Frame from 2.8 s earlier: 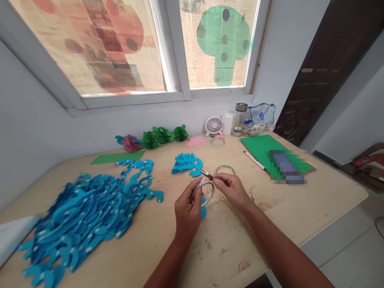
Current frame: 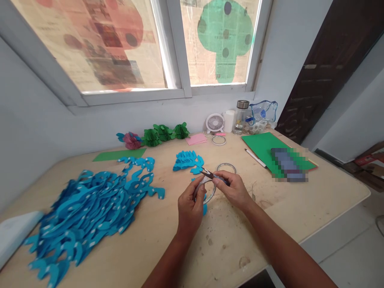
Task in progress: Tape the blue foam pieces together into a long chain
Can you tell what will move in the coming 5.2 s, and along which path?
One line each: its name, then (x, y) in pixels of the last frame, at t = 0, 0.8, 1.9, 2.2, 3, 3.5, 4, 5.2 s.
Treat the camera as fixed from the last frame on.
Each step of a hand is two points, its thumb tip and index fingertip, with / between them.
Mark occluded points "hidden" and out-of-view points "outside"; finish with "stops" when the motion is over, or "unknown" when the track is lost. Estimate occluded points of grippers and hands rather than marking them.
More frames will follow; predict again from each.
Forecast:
small blue-handled thread snips: (215, 177) (213, 177) (212, 178) (212, 179) (213, 177) (211, 180) (211, 180) (242, 160)
left hand: (203, 187)/(204, 176) (203, 187)/(203, 176) (197, 185)/(197, 174) (198, 185)/(197, 175) (197, 185)/(196, 174) (196, 185)/(195, 174) (197, 185)/(197, 175) (233, 173)/(236, 165)
right hand: (213, 180)/(209, 180) (212, 180)/(207, 179) (212, 181)/(208, 181) (212, 182)/(207, 182) (212, 181)/(209, 181) (211, 183)/(207, 183) (210, 184)/(207, 183) (234, 165)/(234, 160)

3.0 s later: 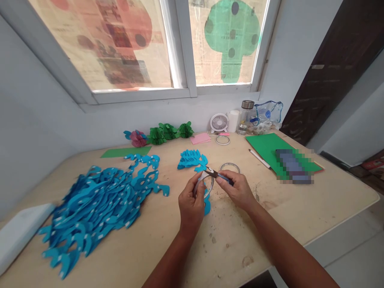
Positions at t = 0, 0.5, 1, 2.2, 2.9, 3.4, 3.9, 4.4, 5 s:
thin white tape roll: (205, 187) (205, 188) (205, 188) hidden (228, 171) stops
small blue-handled thread snips: (219, 176) (217, 178) (217, 179) (246, 160) (210, 185) (204, 190) (200, 194) (217, 175) (227, 176)
left hand: (202, 184)/(201, 173) (201, 183)/(200, 173) (202, 183)/(201, 173) (237, 173)/(240, 165) (196, 184)/(199, 178) (191, 183)/(196, 181) (193, 184)/(193, 186) (189, 183)/(189, 181) (198, 187)/(199, 185)
right hand: (217, 180)/(214, 180) (216, 182)/(212, 182) (215, 183)/(212, 182) (239, 164)/(238, 160) (211, 188)/(211, 179) (207, 194)/(206, 185) (205, 198)/(204, 190) (220, 179)/(221, 174) (226, 175)/(226, 173)

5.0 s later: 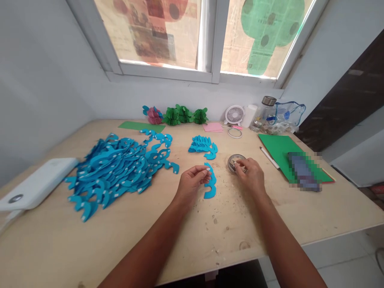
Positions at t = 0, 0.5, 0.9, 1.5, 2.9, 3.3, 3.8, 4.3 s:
small blue-handled thread snips: (238, 166) (241, 174) stops
left hand: (209, 172)/(209, 170) (216, 176)/(216, 175) (217, 177)/(217, 176) (209, 176)/(210, 168) (211, 185)/(213, 167) (209, 180)/(208, 164) (209, 177)/(205, 161) (213, 177)/(203, 164)
right hand: (235, 166)/(235, 165) (219, 176)/(218, 176) (218, 177)/(219, 179) (221, 173)/(221, 173) (219, 181)/(215, 166) (218, 182)/(213, 166) (214, 180)/(213, 165) (214, 179)/(214, 163)

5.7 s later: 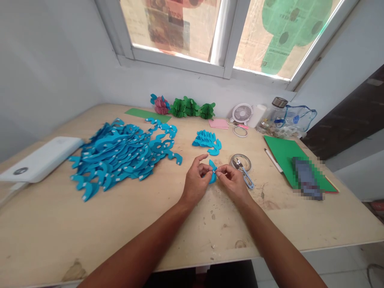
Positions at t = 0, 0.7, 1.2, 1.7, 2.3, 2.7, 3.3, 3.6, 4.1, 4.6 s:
curved blue foam piece: (213, 177) (214, 177) (214, 177) (214, 177) (215, 178) (214, 179) (216, 179) (220, 181) (223, 184) (213, 170)
left hand: (212, 173)/(208, 156) (213, 173)/(210, 156) (213, 174)/(210, 157) (213, 174)/(210, 157) (214, 175)/(212, 158) (214, 175)/(213, 158) (217, 174)/(213, 159) (222, 177)/(217, 161) (227, 184)/(223, 166) (213, 168)/(201, 153)
right hand: (217, 173)/(216, 175) (218, 172)/(217, 175) (218, 172)/(218, 174) (218, 173)/(218, 175) (218, 173)/(219, 176) (217, 174)/(218, 176) (218, 173)/(219, 176) (223, 168)/(222, 169) (223, 168)/(223, 169) (220, 172)/(220, 174)

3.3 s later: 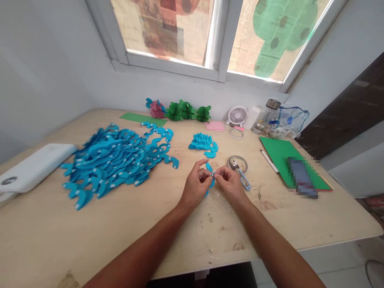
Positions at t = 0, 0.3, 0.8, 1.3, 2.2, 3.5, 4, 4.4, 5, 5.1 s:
curved blue foam piece: (212, 182) (216, 183) (219, 187) (208, 173) (214, 168) stops
curved blue foam piece: hidden (208, 200) (208, 200) (208, 200) (210, 181) stops
left hand: (213, 177)/(209, 162) (218, 180)/(213, 163) (223, 186)/(220, 168) (209, 171)/(197, 156) (211, 174)/(212, 176) (212, 177)/(212, 171) (212, 177)/(212, 170) (211, 177)/(209, 170) (210, 174)/(205, 166) (211, 175)/(207, 167)
right hand: (214, 176)/(216, 179) (219, 171)/(218, 172) (219, 170)/(219, 172) (216, 175)/(216, 177) (216, 175)/(216, 177) (215, 179)/(216, 181) (216, 180)/(216, 182) (215, 178)/(214, 182) (218, 174)/(215, 176) (216, 176)/(215, 178)

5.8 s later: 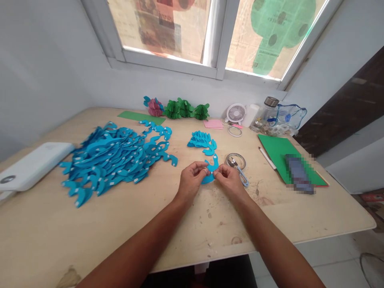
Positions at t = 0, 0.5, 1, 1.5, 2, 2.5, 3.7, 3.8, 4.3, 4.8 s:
curved blue foam piece: (209, 178) (215, 172) (211, 168) (212, 169) (211, 167) (207, 164) (211, 164) stops
right hand: (214, 174)/(216, 177) (224, 166)/(223, 169) (239, 163)/(236, 161) (237, 163)/(235, 163) (236, 163)/(235, 165) (222, 167)/(221, 168) (214, 171)/(213, 172) stops

